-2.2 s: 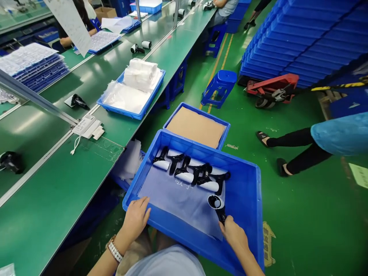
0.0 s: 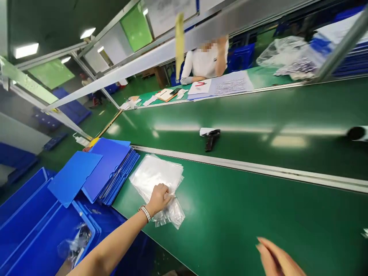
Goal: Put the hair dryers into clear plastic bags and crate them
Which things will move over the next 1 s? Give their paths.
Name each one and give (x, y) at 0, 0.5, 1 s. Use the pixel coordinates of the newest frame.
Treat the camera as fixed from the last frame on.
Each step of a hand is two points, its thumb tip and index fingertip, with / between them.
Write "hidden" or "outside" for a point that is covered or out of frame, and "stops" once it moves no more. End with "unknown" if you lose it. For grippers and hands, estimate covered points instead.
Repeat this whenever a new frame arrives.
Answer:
left hand: (170, 194)/(168, 193) (171, 186)/(170, 192) (171, 187)/(173, 191)

